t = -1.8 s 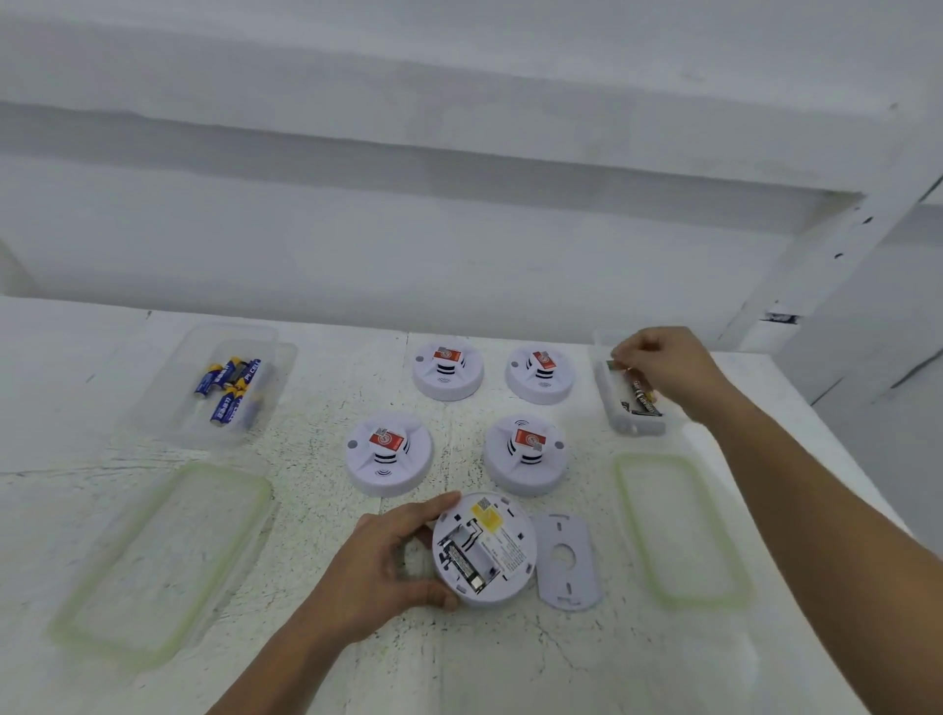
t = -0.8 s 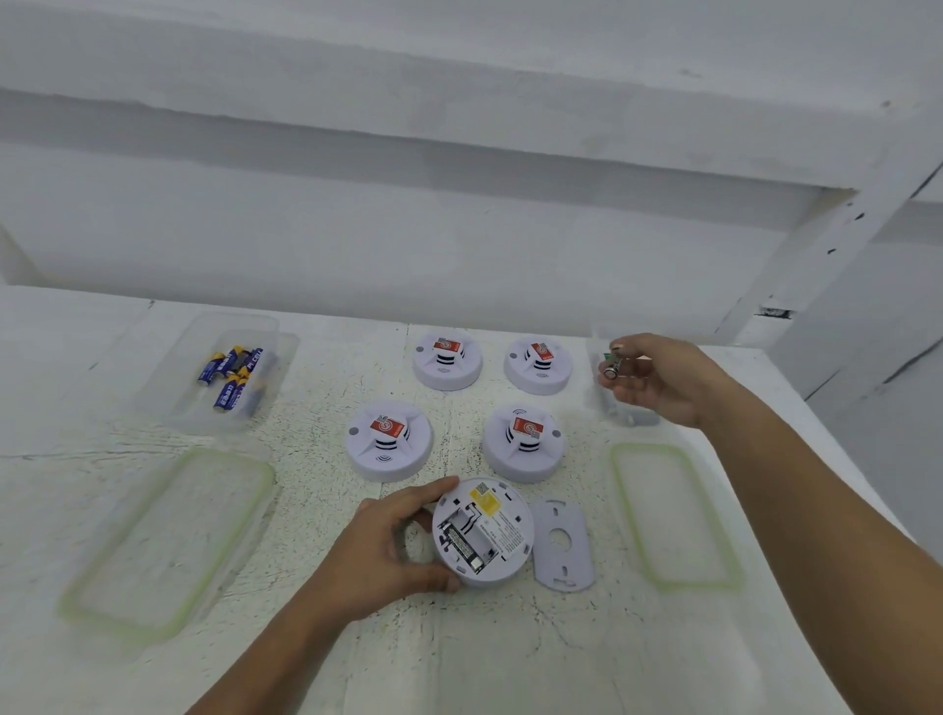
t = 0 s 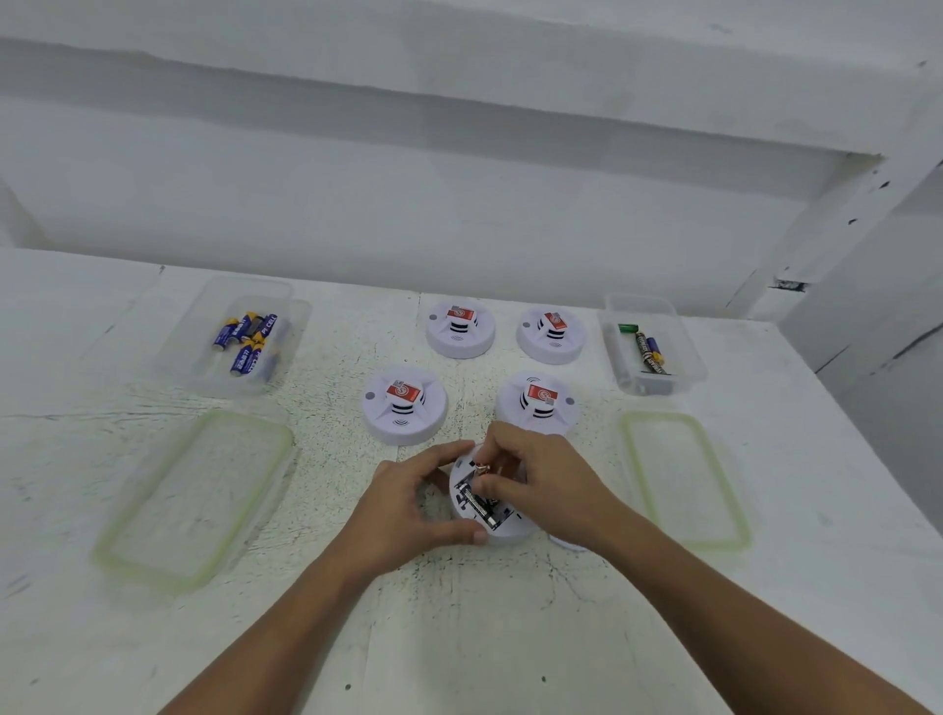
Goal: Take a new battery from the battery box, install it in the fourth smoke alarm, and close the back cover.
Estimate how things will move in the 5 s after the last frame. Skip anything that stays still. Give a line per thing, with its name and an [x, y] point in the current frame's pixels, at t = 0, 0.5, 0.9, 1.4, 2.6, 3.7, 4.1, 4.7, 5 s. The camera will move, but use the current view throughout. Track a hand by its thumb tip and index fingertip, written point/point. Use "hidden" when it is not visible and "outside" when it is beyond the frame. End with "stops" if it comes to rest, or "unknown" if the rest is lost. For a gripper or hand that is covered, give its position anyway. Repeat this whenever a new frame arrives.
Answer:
white plastic back cover: [566, 540] [566, 540] [566, 540] [566, 540] [571, 499] [534, 480] [497, 494] stops
black AA battery: [485, 475] [486, 484] [490, 497] [491, 501] [490, 497] [492, 498] hidden hidden hidden
right hand: [473, 479]/[483, 470] [476, 494]/[483, 479] [474, 475]/[479, 480] [473, 481]/[484, 476] [562, 519]/[573, 528] [522, 503]/[527, 489] [520, 508]/[501, 491] [524, 503]/[472, 461] [526, 501]/[473, 458]

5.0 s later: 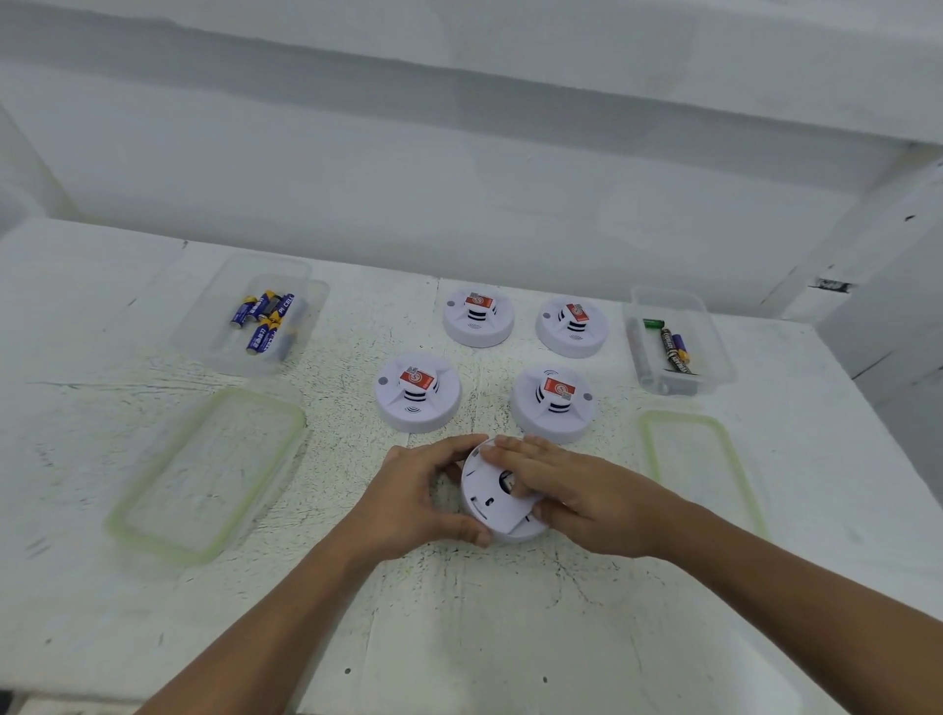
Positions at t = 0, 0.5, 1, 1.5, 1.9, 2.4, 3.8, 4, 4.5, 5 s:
white round smoke alarm: [505, 489] [504, 491] [502, 489] [502, 488] [502, 488] [504, 491] [503, 467] stops
left hand: [504, 545]/[499, 434] [502, 545]/[499, 436] [503, 544]/[500, 434] [500, 544]/[498, 440] [503, 544]/[496, 441] [499, 546]/[496, 446] [467, 478]/[479, 465] [468, 480]/[481, 465] [468, 479]/[481, 464] [469, 479]/[484, 456]
right hand: [536, 498]/[484, 450] [508, 506]/[487, 461] [503, 508]/[511, 495] [497, 515]/[488, 463] [498, 508]/[480, 437] [506, 505]/[497, 444] [539, 455]/[524, 450] stops

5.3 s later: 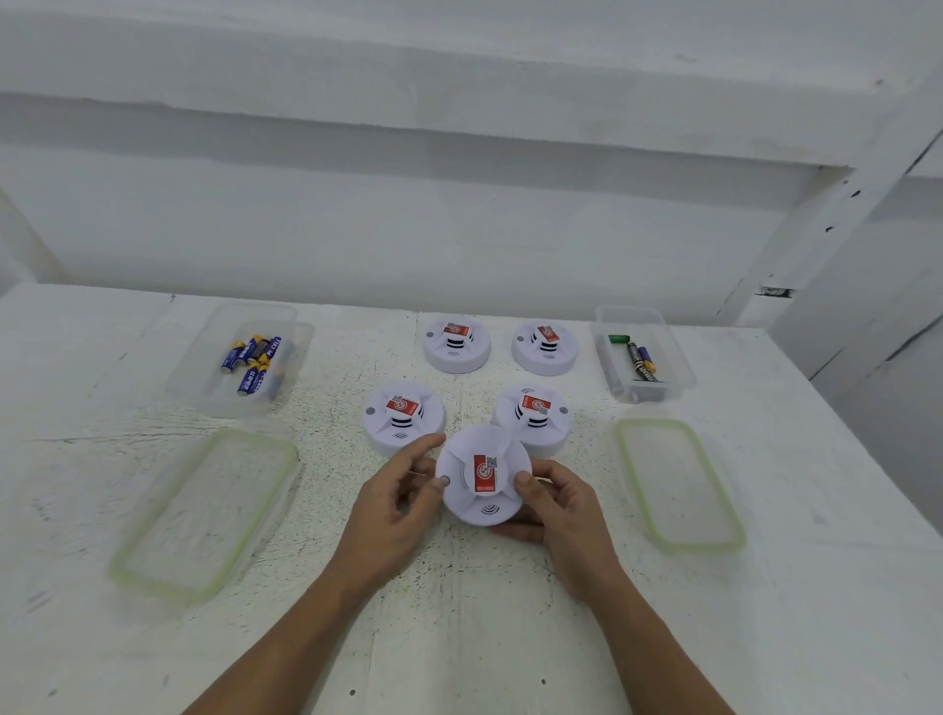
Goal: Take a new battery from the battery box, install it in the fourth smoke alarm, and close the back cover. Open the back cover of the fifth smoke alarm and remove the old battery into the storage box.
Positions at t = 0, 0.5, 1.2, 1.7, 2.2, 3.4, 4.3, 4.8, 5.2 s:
white round smoke alarm: [483, 475] [483, 474] [482, 475] [482, 476] [482, 477] [432, 401] [362, 346] [384, 341] [358, 344]
left hand: [443, 479]/[445, 435] [438, 480]/[446, 441] [436, 480]/[443, 442] [439, 478]/[443, 441] [438, 478]/[442, 441] [383, 397]/[379, 383] [353, 352]/[336, 329] [371, 322]/[374, 301] unknown
right hand: [518, 474]/[507, 465] [514, 477]/[505, 456] [515, 478]/[506, 462] [515, 479]/[506, 463] [514, 479]/[505, 464] [460, 396]/[447, 391] [383, 340]/[389, 347] [449, 305]/[444, 313] [481, 343]/[480, 343]

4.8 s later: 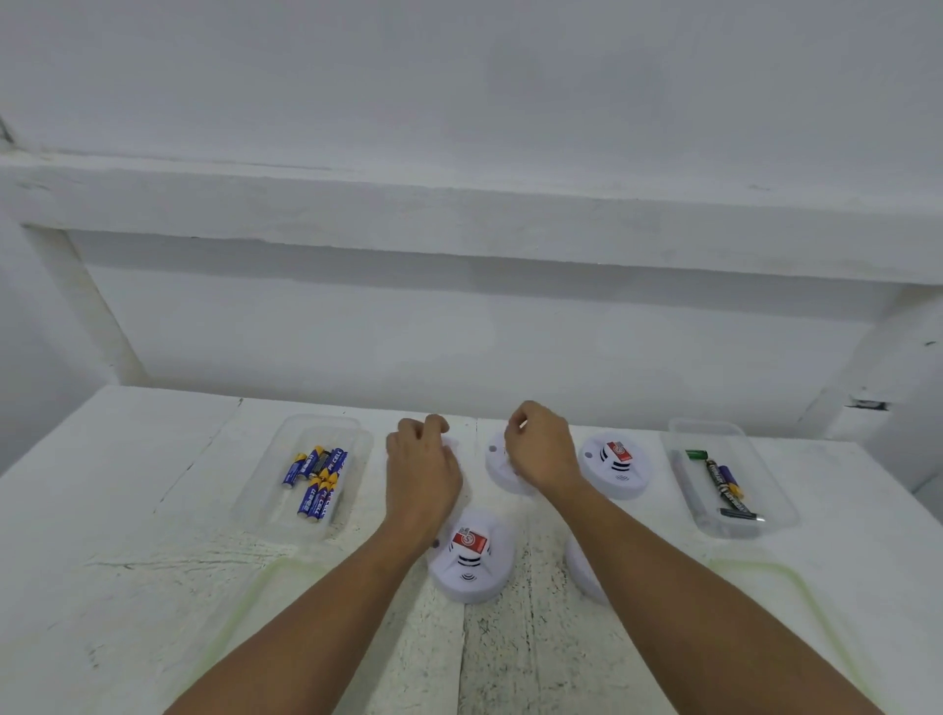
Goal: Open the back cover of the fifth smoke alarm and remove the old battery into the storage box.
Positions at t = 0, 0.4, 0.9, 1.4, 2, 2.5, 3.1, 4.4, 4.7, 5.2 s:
white round smoke alarm: [448, 457] [421, 461] stops
white round smoke alarm: [511, 463] [525, 459] [546, 469] [570, 691] outside outside outside outside stops
white plastic back cover: hidden hidden hidden [571, 673] outside [562, 712] [562, 714] hidden [681, 700] [681, 700]
right hand: [518, 424]/[512, 431] [550, 462]/[551, 466] [587, 450]/[588, 467] outside/[616, 697] outside outside outside [585, 662]/[581, 657] [588, 669]/[587, 677] [589, 671]/[593, 686]

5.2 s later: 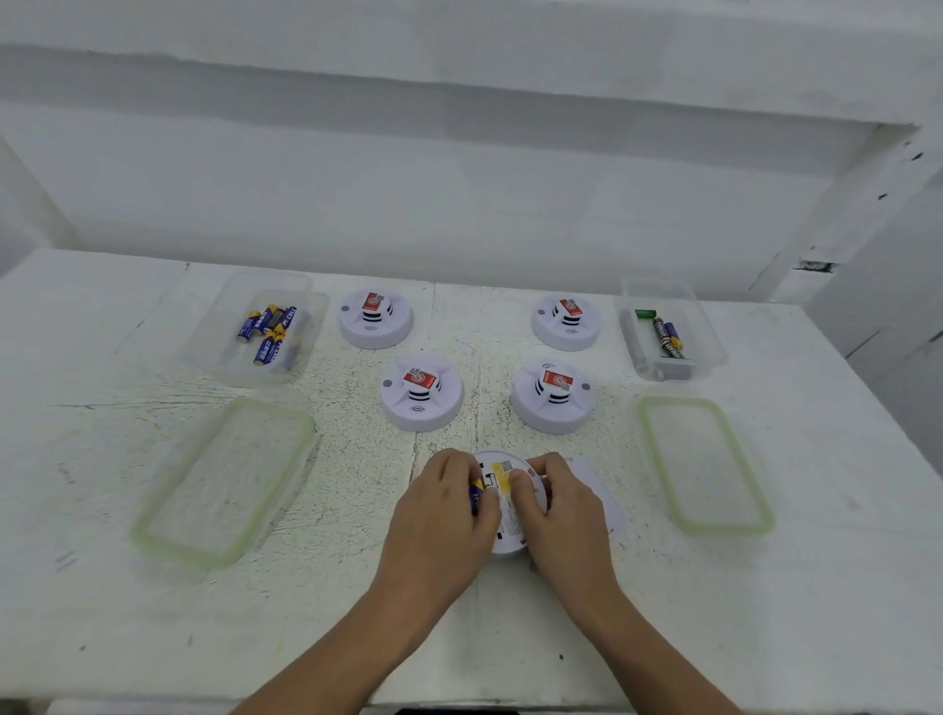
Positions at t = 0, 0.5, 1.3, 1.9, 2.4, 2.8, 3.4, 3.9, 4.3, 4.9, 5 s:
left hand: [489, 481]/[480, 481] [471, 483]/[469, 481] [244, 300]/[228, 313] [239, 326]/[228, 331] [476, 499]/[478, 486] [472, 503]/[457, 495] [466, 498]/[463, 496] [486, 501]/[468, 500] [480, 504]/[465, 499] [469, 506]/[487, 501] [470, 487]/[483, 484]

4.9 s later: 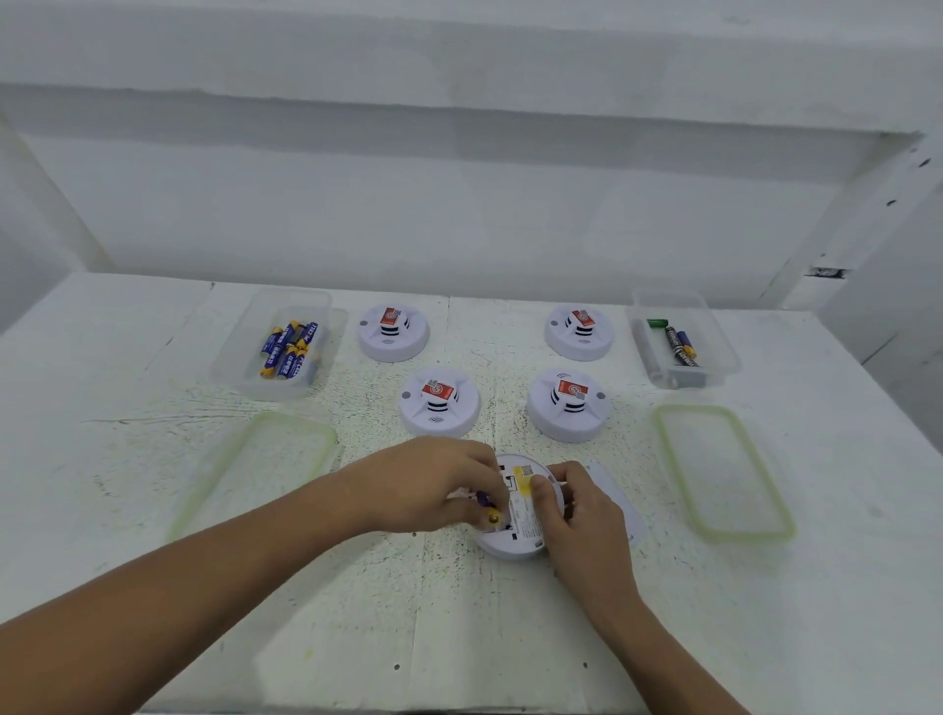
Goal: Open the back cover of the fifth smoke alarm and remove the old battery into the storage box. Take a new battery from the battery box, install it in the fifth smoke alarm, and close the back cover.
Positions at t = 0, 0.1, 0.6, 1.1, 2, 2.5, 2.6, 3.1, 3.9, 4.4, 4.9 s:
white round smoke alarm: [516, 506] [515, 505] [512, 506] [511, 503] [511, 503] [517, 489] [520, 487] [523, 478] [522, 472] stops
blue and yellow AA battery: [488, 507] [490, 489] [259, 315] hidden hidden hidden hidden hidden hidden hidden hidden
black AA battery: hidden hidden [674, 343] [674, 343] [674, 343] [674, 343] [674, 343] [666, 334] [655, 322] [627, 337] [513, 474]
left hand: [490, 513]/[508, 508] [492, 494]/[504, 491] [272, 307]/[252, 318] [271, 362]/[253, 337] [437, 389]/[433, 392] [518, 538]/[506, 448] [519, 535]/[504, 446] [526, 530]/[504, 441] [526, 525]/[499, 437] [524, 527]/[499, 441] [520, 534]/[497, 440]
right hand: [536, 474]/[536, 488] [536, 474]/[536, 489] [535, 474]/[533, 488] [535, 473]/[533, 488] [534, 469]/[532, 480] [541, 446]/[545, 446] [537, 443]/[545, 449] [694, 328]/[681, 337] [668, 343]/[655, 325] [617, 352]/[631, 321] [513, 486]/[502, 472]

